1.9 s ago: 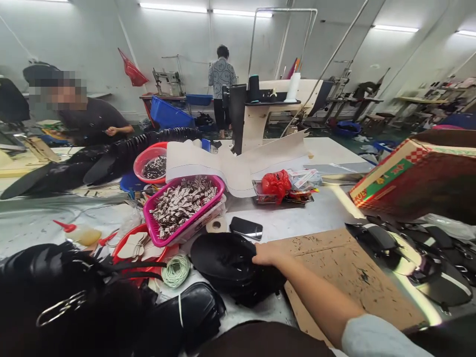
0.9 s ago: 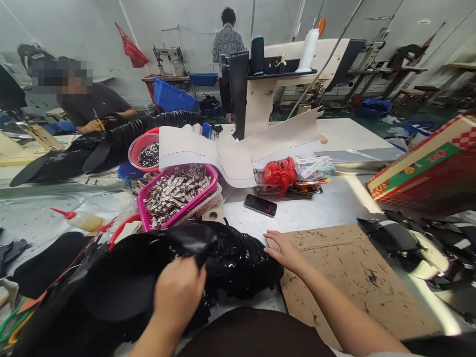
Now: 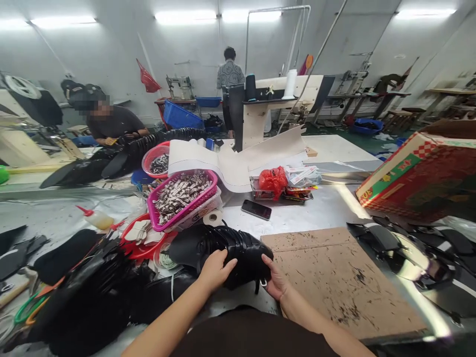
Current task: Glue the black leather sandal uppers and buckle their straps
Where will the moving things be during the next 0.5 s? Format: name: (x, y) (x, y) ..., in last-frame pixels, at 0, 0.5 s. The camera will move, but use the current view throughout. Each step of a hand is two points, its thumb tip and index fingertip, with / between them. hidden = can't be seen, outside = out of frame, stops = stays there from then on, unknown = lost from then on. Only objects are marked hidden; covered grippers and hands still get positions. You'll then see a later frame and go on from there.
stack of buckled black sandal uppers: (232, 254) (233, 234)
left hand: (235, 260)/(232, 261) (220, 274)/(207, 232)
right hand: (261, 253)/(251, 255) (229, 250)/(235, 220)

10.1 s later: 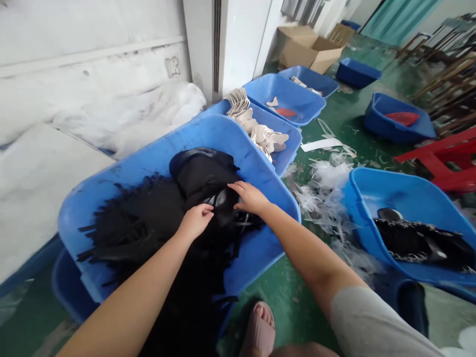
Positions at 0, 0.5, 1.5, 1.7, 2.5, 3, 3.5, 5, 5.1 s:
bunch of black strappy sandal uppers: (222, 206) (230, 219) (233, 214) (231, 213) (267, 255) (279, 270) (265, 265) (252, 259) (251, 257)
left hand: (213, 211)/(213, 209) (219, 226)/(218, 214) (231, 222)/(226, 209) (224, 217)/(218, 207) (260, 289)/(276, 272) (269, 310)/(283, 292) (259, 295)/(269, 278) (237, 281)/(248, 269) (236, 280)/(247, 268)
right hand: (235, 206)/(227, 184) (249, 214)/(243, 212) (241, 209)/(240, 204) (241, 209)/(239, 205) (238, 200)/(228, 186) (252, 197)/(246, 195) (260, 219)/(259, 222) (221, 217)/(217, 218) (221, 217)/(218, 219)

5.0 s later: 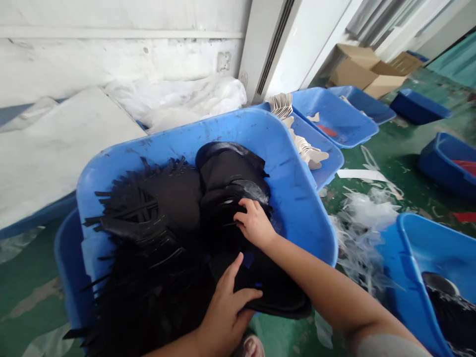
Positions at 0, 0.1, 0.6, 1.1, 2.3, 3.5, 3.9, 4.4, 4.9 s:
bunch of black strappy sandal uppers: (268, 283) (267, 281) (265, 273) (268, 276) (261, 272) (257, 271) (261, 277) (256, 273) (257, 273)
left hand: (244, 304)/(261, 295) (243, 302)/(260, 293) (247, 289)/(257, 283) (250, 303)/(271, 285) (226, 294)/(249, 273) (238, 274)/(246, 270) (245, 295)/(253, 294) (224, 286)/(229, 242) (220, 291)/(240, 260)
right hand: (239, 220)/(234, 220) (239, 220)/(235, 221) (261, 258)/(252, 248) (238, 215)/(237, 219) (242, 217)/(239, 220) (254, 243)/(250, 248) (225, 215)/(216, 206) (250, 250)/(246, 254) (228, 213)/(224, 215)

